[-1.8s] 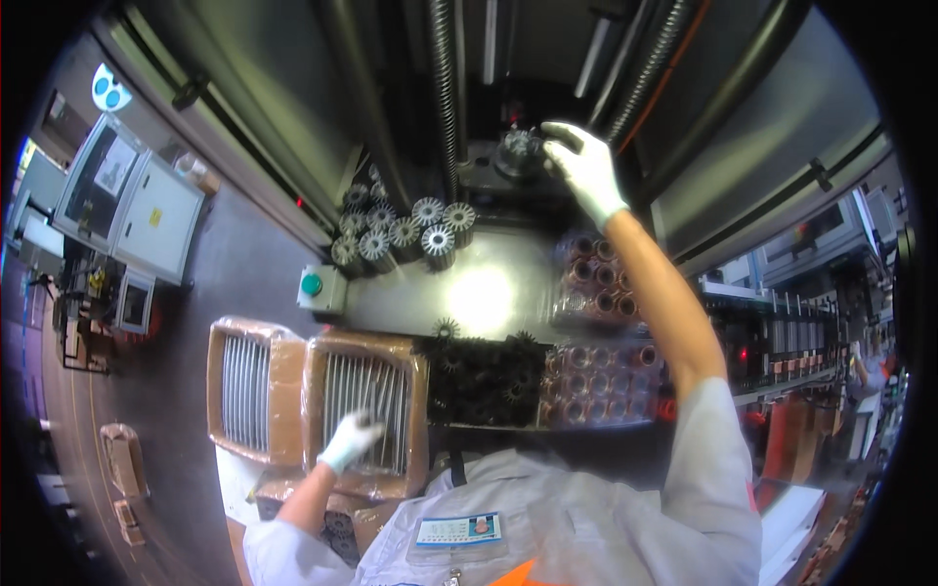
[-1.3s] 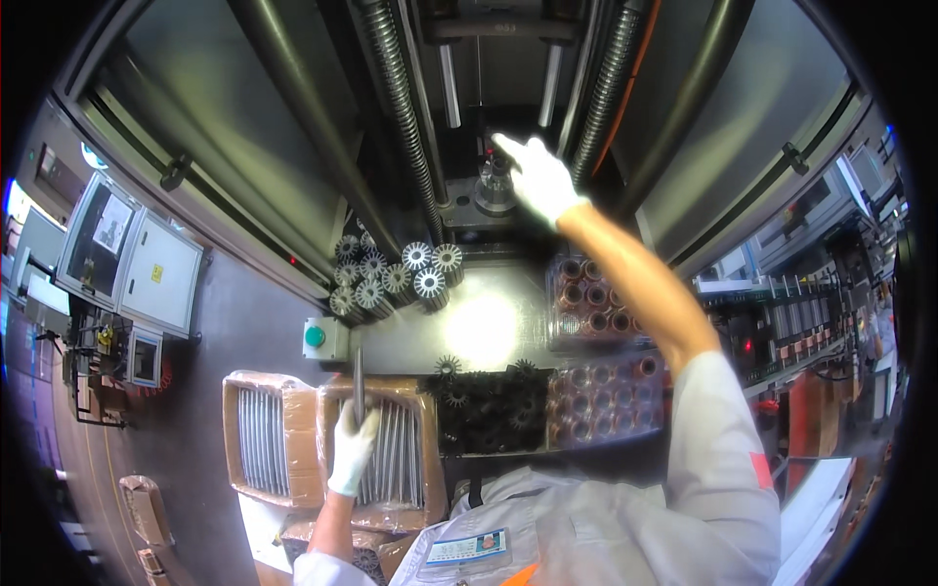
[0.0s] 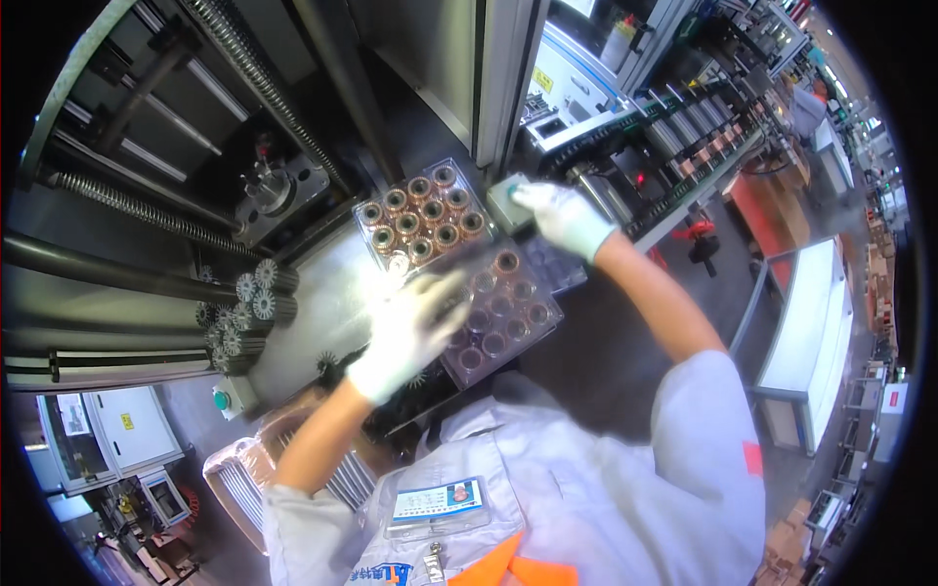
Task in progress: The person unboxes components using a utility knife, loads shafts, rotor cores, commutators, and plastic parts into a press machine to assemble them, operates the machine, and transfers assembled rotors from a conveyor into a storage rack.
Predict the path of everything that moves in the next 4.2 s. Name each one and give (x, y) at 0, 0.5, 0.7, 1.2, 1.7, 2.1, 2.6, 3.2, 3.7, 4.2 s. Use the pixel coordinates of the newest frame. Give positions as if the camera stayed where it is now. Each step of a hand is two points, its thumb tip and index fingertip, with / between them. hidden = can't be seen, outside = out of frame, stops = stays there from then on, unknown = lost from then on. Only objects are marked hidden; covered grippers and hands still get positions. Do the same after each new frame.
empty clear plastic tray: (495, 315) (500, 324) (555, 353) (551, 266) stops
copper commutator: (506, 262) (515, 257) (499, 248) (432, 322) (443, 340) (562, 318) (638, 289) (703, 183) (719, 178) (715, 276)
red air blow gun: hidden hidden hidden hidden hidden (683, 233) (767, 223) (790, 178) (782, 140) (804, 198)
left hand: (463, 309)/(461, 277) (510, 275)/(505, 263) (492, 260)/(481, 247) (429, 332)/(419, 326) (429, 346)/(422, 347) (555, 325)/(545, 317) (634, 293)/(625, 294) (708, 182)/(687, 185) (722, 179)/(712, 185) (717, 281)/(701, 283)
right hand: (534, 203)/(516, 194) (530, 281)/(529, 269) (594, 310)/(586, 302) (574, 298)/(575, 300) (591, 320)/(595, 312) (685, 244)/(687, 223) (764, 228)/(761, 224) (786, 180)/(783, 179) (780, 141)/(777, 140) (802, 200)/(799, 198)

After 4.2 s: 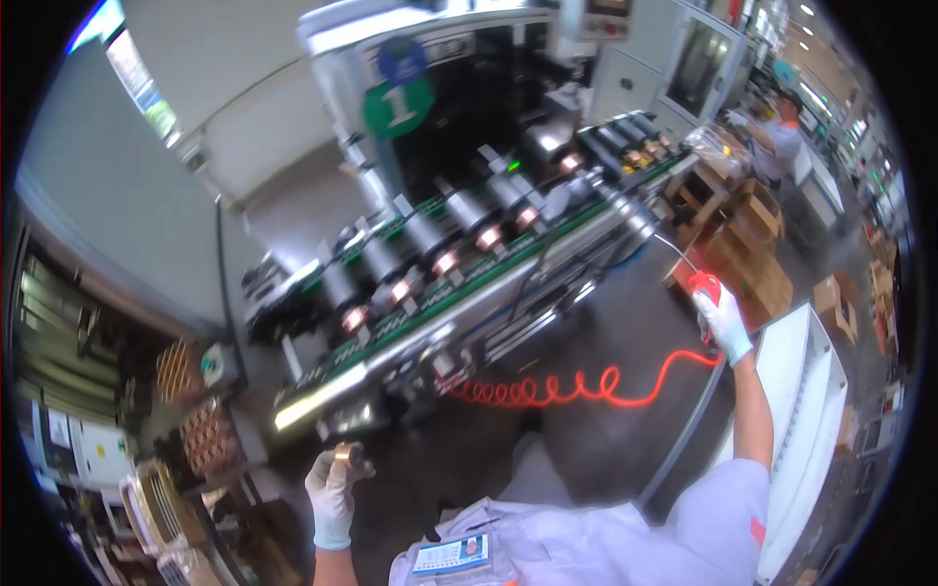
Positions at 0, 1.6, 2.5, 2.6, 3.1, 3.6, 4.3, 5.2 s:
slotted steel rotor core: (130, 336) (130, 336) (130, 336) (130, 336) (132, 329) (300, 322) (305, 351) (305, 351)
copper commutator: (349, 456) (185, 507) (156, 471) (149, 465) (137, 421) hidden hidden hidden
left hand: (337, 462)/(349, 457) (179, 508)/(191, 508) (150, 472)/(160, 471) (145, 467)/(152, 464) (138, 427)/(136, 424) (156, 338)/(157, 334) (157, 347)/(154, 334) (147, 408)/(141, 395)
right hand: (696, 294)/(695, 288) (351, 413)/(353, 390) (168, 423)/(172, 413) (136, 375)/(139, 348) (125, 346)/(132, 326) (272, 339)/(290, 313) (234, 331)/(232, 302) (168, 425)/(174, 419)

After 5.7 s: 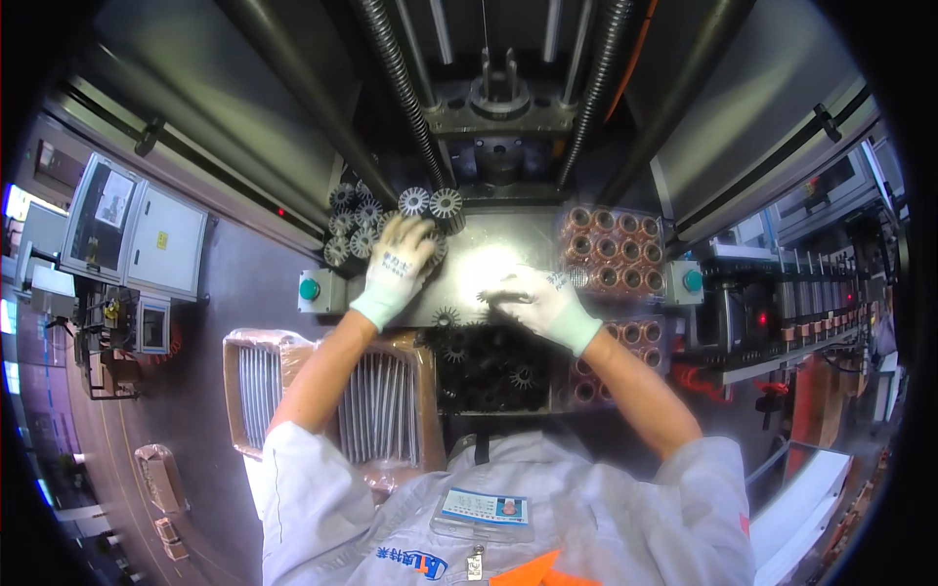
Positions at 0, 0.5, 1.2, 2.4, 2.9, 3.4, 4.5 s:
black plastic end cap: (501, 299) (526, 128) hidden hidden hidden hidden hidden
slotted steel rotor core: (432, 249) (418, 248) (490, 127) (498, 125) stops
black plastic end cap: hidden hidden hidden (449, 292) (524, 130) (497, 92) (512, 111)
steel shaft: hidden hidden hidden (396, 378) (395, 382) (396, 415) hidden
left hand: (427, 266)/(429, 249) (417, 278)/(403, 261) (479, 148)/(460, 132) (406, 378)/(397, 358) (404, 378)/(397, 353) (401, 442)/(399, 427) (500, 4)/(475, 28)
right hand: (501, 310)/(491, 297) (522, 135)/(521, 115) (517, 169)/(522, 143) (470, 297)/(447, 286) (526, 135)/(516, 118) (513, 104)/(497, 72) (680, 407)/(678, 392)

